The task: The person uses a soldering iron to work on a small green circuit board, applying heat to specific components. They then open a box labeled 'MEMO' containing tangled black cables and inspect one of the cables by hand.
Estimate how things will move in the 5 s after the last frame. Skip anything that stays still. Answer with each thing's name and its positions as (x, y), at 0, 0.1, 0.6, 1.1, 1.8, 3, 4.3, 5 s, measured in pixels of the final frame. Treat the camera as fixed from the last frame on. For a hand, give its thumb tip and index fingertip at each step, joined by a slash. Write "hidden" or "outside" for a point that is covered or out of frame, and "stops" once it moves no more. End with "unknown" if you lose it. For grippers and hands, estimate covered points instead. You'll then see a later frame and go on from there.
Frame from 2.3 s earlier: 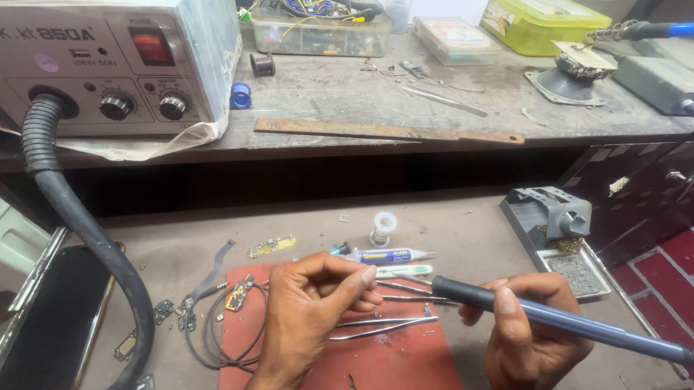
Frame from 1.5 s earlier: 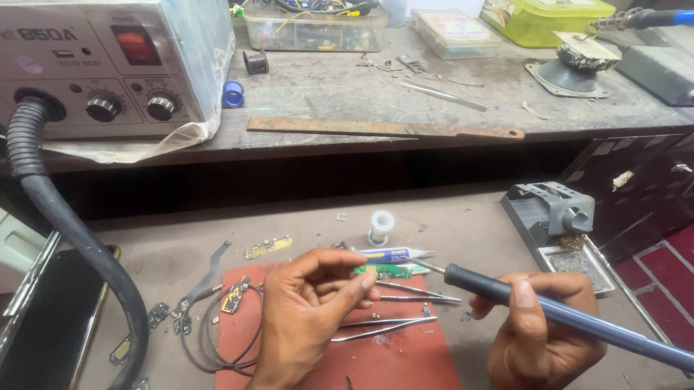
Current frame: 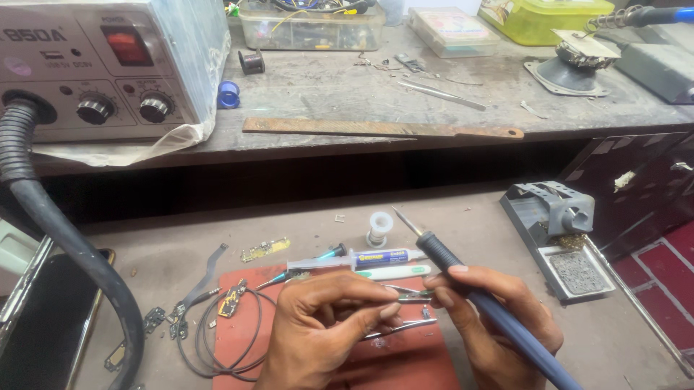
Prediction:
blue-gray soldering iron with black grip: (485, 302) (485, 303) (485, 304) (487, 305) (486, 305) (518, 311) (544, 304) (551, 309)
small green circuit board: (410, 297) (410, 297) (414, 302) (415, 298) (410, 298) (387, 271) (374, 266) (378, 258)
left hand: (385, 310)/(393, 297) (380, 309)/(393, 298) (388, 321)/(398, 311) (388, 323)/(395, 303) (386, 313)/(387, 298) (368, 287)/(367, 269) (351, 283)/(356, 262) (350, 278)/(362, 251)
right hand: (446, 292)/(457, 269) (446, 292)/(458, 268) (442, 290)/(455, 268) (443, 289)/(455, 268) (441, 290)/(454, 268) (482, 285)/(483, 269) (523, 276)/(497, 276) (530, 278)/(509, 285)

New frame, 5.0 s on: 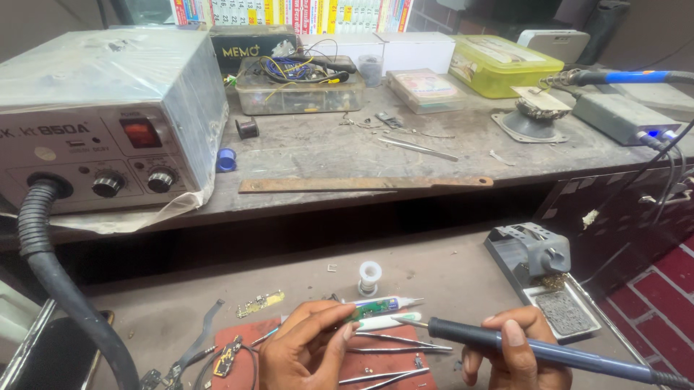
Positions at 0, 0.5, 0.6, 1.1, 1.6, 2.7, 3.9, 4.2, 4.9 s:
blue-gray soldering iron with black grip: (534, 350) (534, 348) (535, 346) (533, 335) (541, 329) (513, 338) (513, 338) (513, 338) (516, 343)
small green circuit board: (370, 309) (370, 312) (370, 314) (375, 326) (377, 340) (337, 360) (336, 366) (333, 365) hidden
left hand: (345, 330)/(354, 303) (350, 333)/(358, 305) (351, 335)/(358, 306) (353, 337)/(359, 315) (356, 350)/(359, 328) (316, 367)/(321, 351) (329, 372)/(333, 354) (327, 366)/(329, 350) (336, 360)/(329, 353)
right hand: (510, 321)/(494, 328) (512, 323)/(495, 330) (513, 322)/(494, 327) (515, 312)/(493, 318) (538, 318)/(506, 321) (534, 327)/(475, 308) (520, 331)/(465, 311) (517, 329)/(462, 307) (492, 337)/(504, 317)

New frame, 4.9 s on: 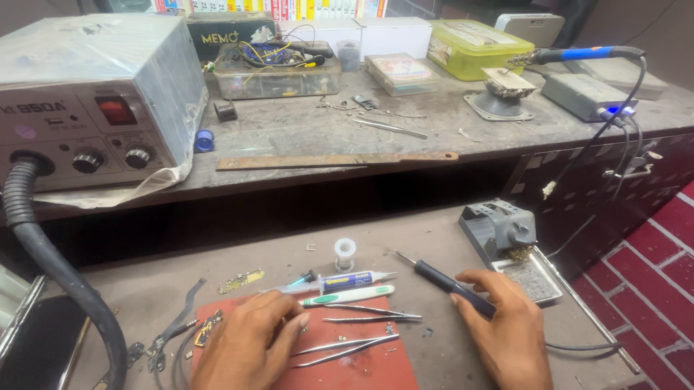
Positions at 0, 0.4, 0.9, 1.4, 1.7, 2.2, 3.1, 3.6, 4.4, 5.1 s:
blue-gray soldering iron with black grip: (472, 299) (472, 297) (481, 294) (490, 293) (485, 293) (481, 288) (483, 288) (462, 277) (417, 252) hidden
left hand: (304, 316)/(298, 311) (347, 302)/(333, 306) (380, 295)/(387, 288) (404, 298)/(399, 293) (407, 296)/(401, 292) (405, 297)/(397, 294) (396, 296)/(390, 291) (375, 286)/(378, 275) (280, 205)/(275, 203) (237, 97)/(232, 88)
right hand: (452, 295)/(463, 277) (458, 296)/(467, 280) (467, 298)/(468, 269) (481, 298)/(482, 266) (475, 297)/(478, 266) (470, 290)/(474, 262) (472, 294)/(481, 263) (443, 282)/(454, 246) (289, 204)/(291, 179) (246, 97)/(248, 81)

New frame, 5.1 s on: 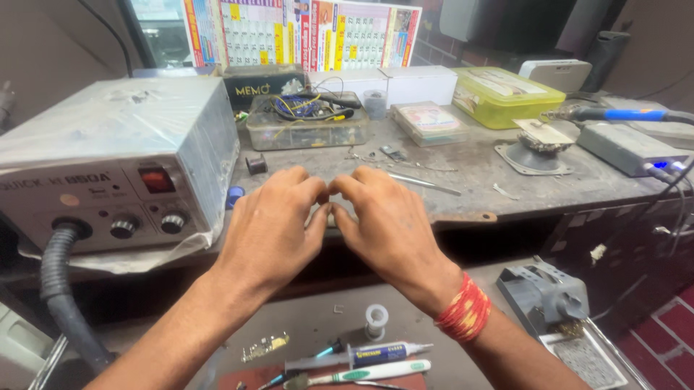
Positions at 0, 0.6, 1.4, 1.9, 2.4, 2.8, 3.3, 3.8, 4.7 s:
black MEMO box: (264, 87) (264, 87) (264, 87) (264, 87) (264, 87) (264, 87) (264, 87) (304, 64) (304, 62)
left hand: (324, 211)/(319, 201) (316, 149)/(311, 138) (308, 123)/(307, 109) (307, 123)/(297, 88) (298, 113)/(291, 80) (291, 107)/(283, 76) (292, 91)/(279, 66) (290, 100)/(279, 73) (286, 76)/(285, 77)
right hand: (333, 210)/(335, 192) (322, 152)/(322, 133) (323, 125)/(323, 99) (316, 121)/(317, 96) (310, 110)/(313, 81) (311, 104)/(310, 76) (317, 96)/(313, 77) (319, 95)/(314, 80) (321, 94)/(316, 82)

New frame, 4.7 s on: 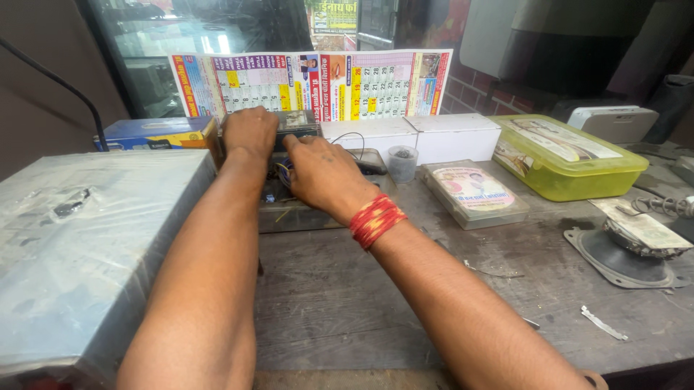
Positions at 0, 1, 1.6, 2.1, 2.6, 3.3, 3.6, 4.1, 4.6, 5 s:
black MEMO box: (271, 131) (271, 131) (269, 118) (313, 121) (336, 155) hidden hidden hidden hidden hidden
left hand: (262, 127)/(261, 127) (249, 98)/(253, 89) (246, 81)/(259, 69) (289, 90)/(296, 56) (298, 116)/(311, 98) (346, 271)/(312, 198) outside/(286, 316) unknown
right hand: (299, 168)/(293, 150) (304, 168)/(302, 151) (289, 171)/(299, 129) (317, 99)/(350, 127) (362, 87)/(338, 115) (453, 186)/(408, 182) (607, 351)/(470, 262) unknown

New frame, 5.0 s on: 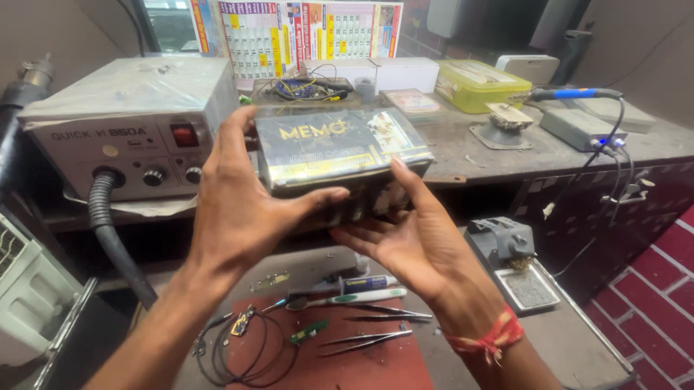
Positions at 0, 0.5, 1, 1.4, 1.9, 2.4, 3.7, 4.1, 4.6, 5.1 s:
black MEMO box: (338, 165) (356, 239) (348, 285) (348, 314) (345, 320) (339, 335) outside outside outside (350, 389)
left hand: (345, 199)/(259, 110) (358, 276)/(274, 190) (340, 331)/(261, 252) (339, 363)/(265, 288) (335, 361)/(268, 297) (326, 383)/(261, 311) outside/(257, 378) outside/(269, 378) outside/(269, 371) outside/(270, 364)
right hand: (396, 166)/(366, 181) (433, 244)/(405, 232) (414, 302)/(414, 266) (413, 332)/(419, 278) (409, 334)/(411, 280) (408, 353)/(410, 291) outside/(423, 336) outside/(430, 340) outside/(428, 331) outside/(428, 326)

